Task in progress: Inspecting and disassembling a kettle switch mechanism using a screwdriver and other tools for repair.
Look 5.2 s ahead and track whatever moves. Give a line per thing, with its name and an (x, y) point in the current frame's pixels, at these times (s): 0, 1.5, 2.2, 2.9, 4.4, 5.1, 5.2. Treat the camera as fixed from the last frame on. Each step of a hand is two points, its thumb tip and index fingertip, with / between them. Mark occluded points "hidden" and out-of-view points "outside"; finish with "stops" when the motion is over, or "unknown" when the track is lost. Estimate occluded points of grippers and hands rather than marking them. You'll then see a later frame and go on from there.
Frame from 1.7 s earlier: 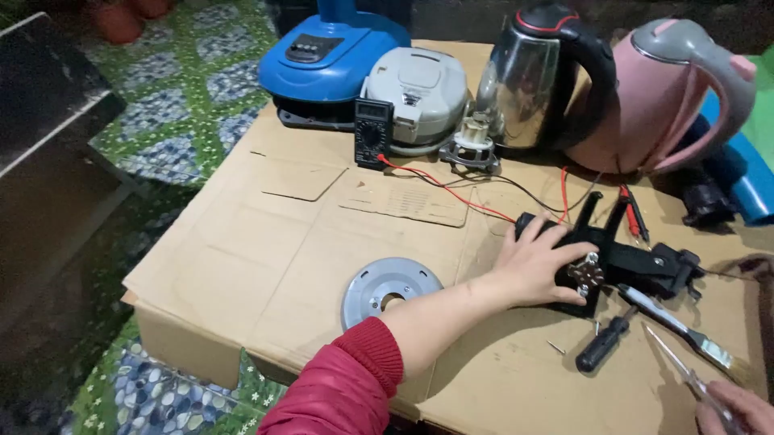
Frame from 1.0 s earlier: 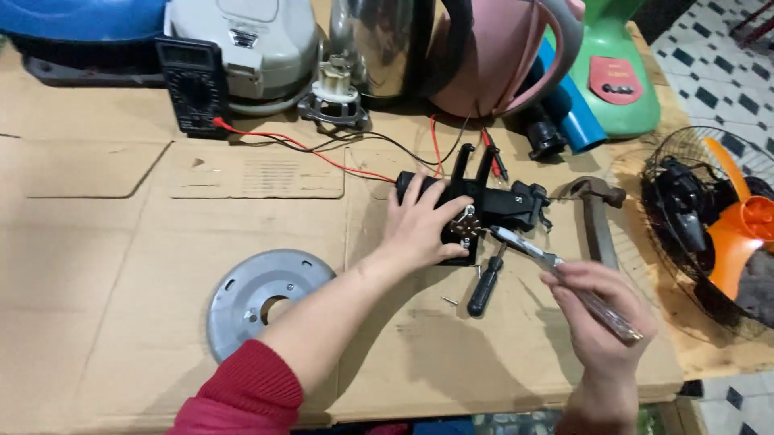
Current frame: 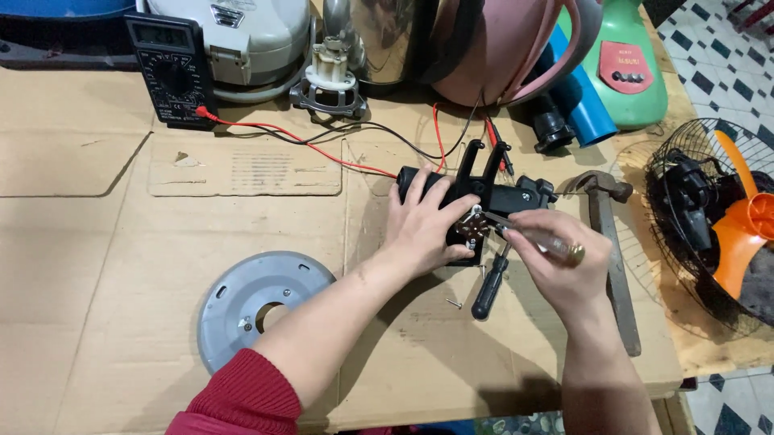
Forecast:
clear-handled screwdriver: (537, 237) (531, 305) stops
black-handled screwdriver: (493, 280) (554, 267) (548, 258) (554, 244) (540, 255) (538, 244) (552, 220)
right hand: (503, 225)/(515, 221) (541, 274)/(560, 258) (526, 258)/(554, 249) (527, 242)/(572, 230) (520, 271)/(537, 252) (523, 257)/(530, 229) (524, 223)/(563, 210)

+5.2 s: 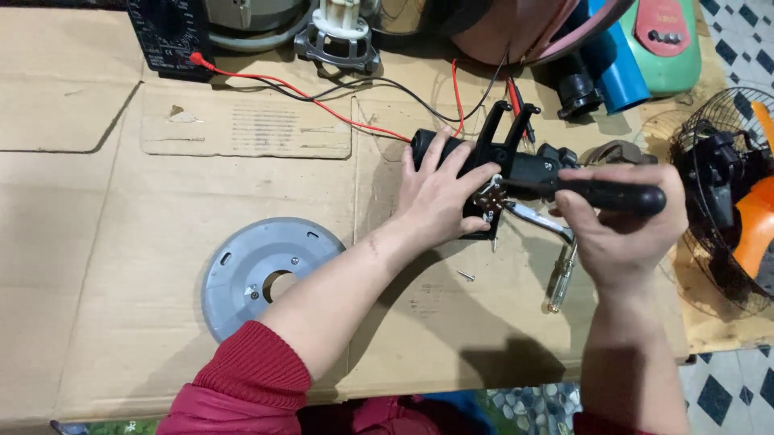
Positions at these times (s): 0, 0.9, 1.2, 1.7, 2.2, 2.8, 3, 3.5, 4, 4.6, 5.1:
black-handled screwdriver: (583, 192) (580, 257) (556, 278) (557, 275) (548, 269) (539, 274) (543, 264) (550, 269) (549, 270) (560, 267) (568, 256)
right hand: (558, 194)/(604, 181) (561, 269)/(584, 248) (545, 294)/(552, 284) (539, 286)/(558, 279) (522, 275)/(561, 261) (509, 275)/(527, 263) (511, 257)/(547, 248) (515, 262)/(533, 247) (511, 262)/(523, 252) (533, 266)/(539, 250) (527, 233)/(541, 235)

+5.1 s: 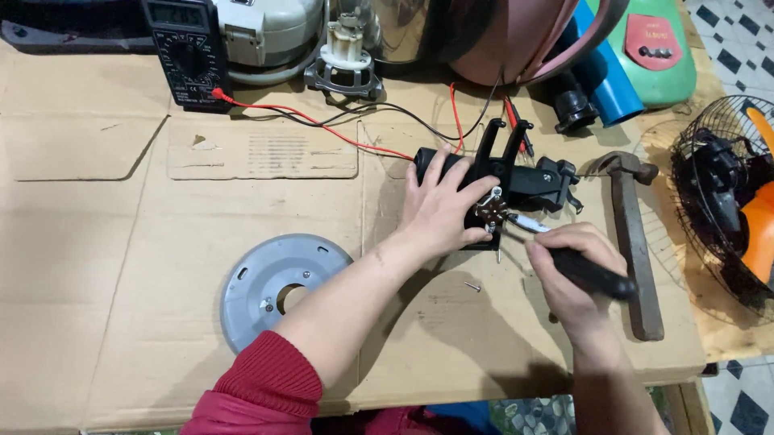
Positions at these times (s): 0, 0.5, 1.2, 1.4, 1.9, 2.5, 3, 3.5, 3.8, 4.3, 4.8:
black-handled screwdriver: (567, 262) (553, 283) (556, 293) (559, 293) (557, 295) (555, 289) (549, 289) (532, 296) (543, 285) (531, 286) (546, 279)
right hand: (527, 242)/(540, 243) (532, 290)/(537, 275) (530, 288)/(537, 283) (531, 288)/(540, 283) (530, 288)/(541, 285) (525, 281)/(534, 276) (530, 287)/(526, 280) (503, 278)/(529, 275) (513, 265)/(526, 267) (511, 283)/(505, 265) (519, 274)/(528, 262)

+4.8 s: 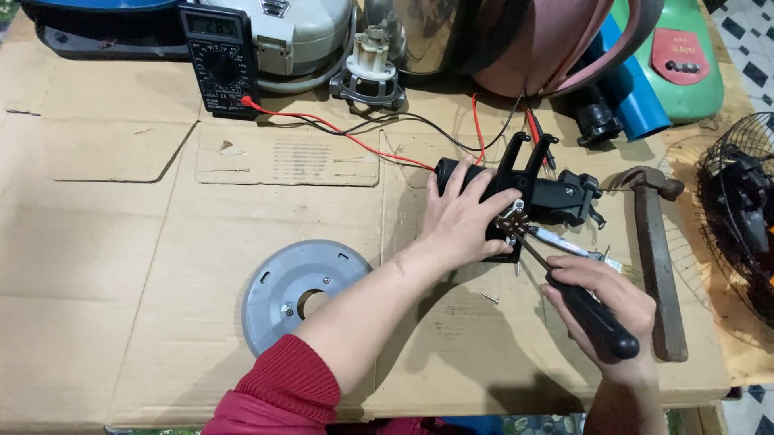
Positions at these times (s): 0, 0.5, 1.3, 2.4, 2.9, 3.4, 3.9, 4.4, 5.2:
black-handled screwdriver: (572, 296) (570, 298) (596, 274) (561, 309) (584, 303) (556, 319) (563, 320) (552, 297) (573, 299)
right hand: (543, 290)/(554, 278) (540, 289)/(547, 279) (547, 266)/(562, 255) (540, 308)/(535, 293) (553, 294)/(573, 283) (542, 315)/(528, 299) (554, 317)/(533, 303) (529, 291)/(529, 272) (530, 294)/(536, 275)

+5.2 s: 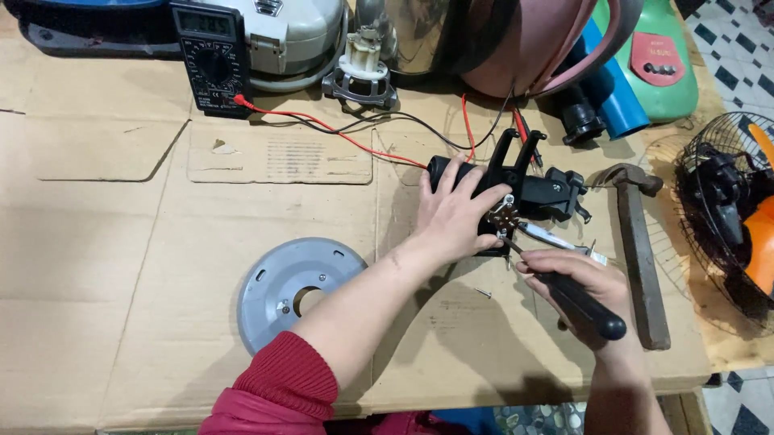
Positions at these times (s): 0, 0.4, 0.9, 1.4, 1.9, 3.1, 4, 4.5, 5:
black-handled screwdriver: (561, 288) (576, 276) (563, 282) (558, 282) (563, 281) (553, 282) (552, 300) (556, 294) (570, 300)
right hand: (520, 285)/(526, 265) (527, 263)/(549, 247) (533, 279)/(545, 256) (520, 266)/(541, 252) (525, 271)/(544, 259) (521, 261)/(546, 262) (534, 290)/(523, 281) (530, 290)/(527, 270) (540, 284)/(556, 273)

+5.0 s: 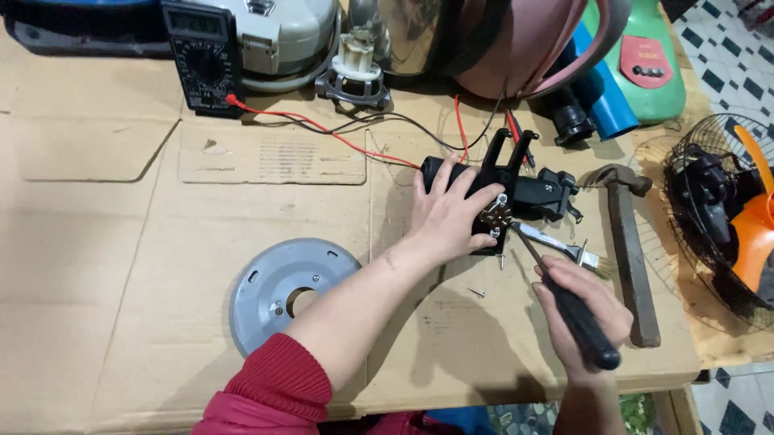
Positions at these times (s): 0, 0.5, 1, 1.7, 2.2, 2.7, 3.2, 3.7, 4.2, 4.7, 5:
black-handled screwdriver: (565, 300) (542, 308) (541, 302) (546, 303) (542, 302) (555, 283) (565, 276) (568, 262) (570, 243) (574, 228) (575, 241)
right hand: (535, 285)/(551, 273) (525, 298)/(518, 285) (519, 295)/(518, 282) (540, 297)/(524, 291) (534, 294)/(521, 291) (524, 273)/(544, 261) (535, 265)/(544, 255) (536, 253)/(553, 245) (537, 238)/(551, 223) (538, 229)/(550, 214) (542, 222)/(563, 219)

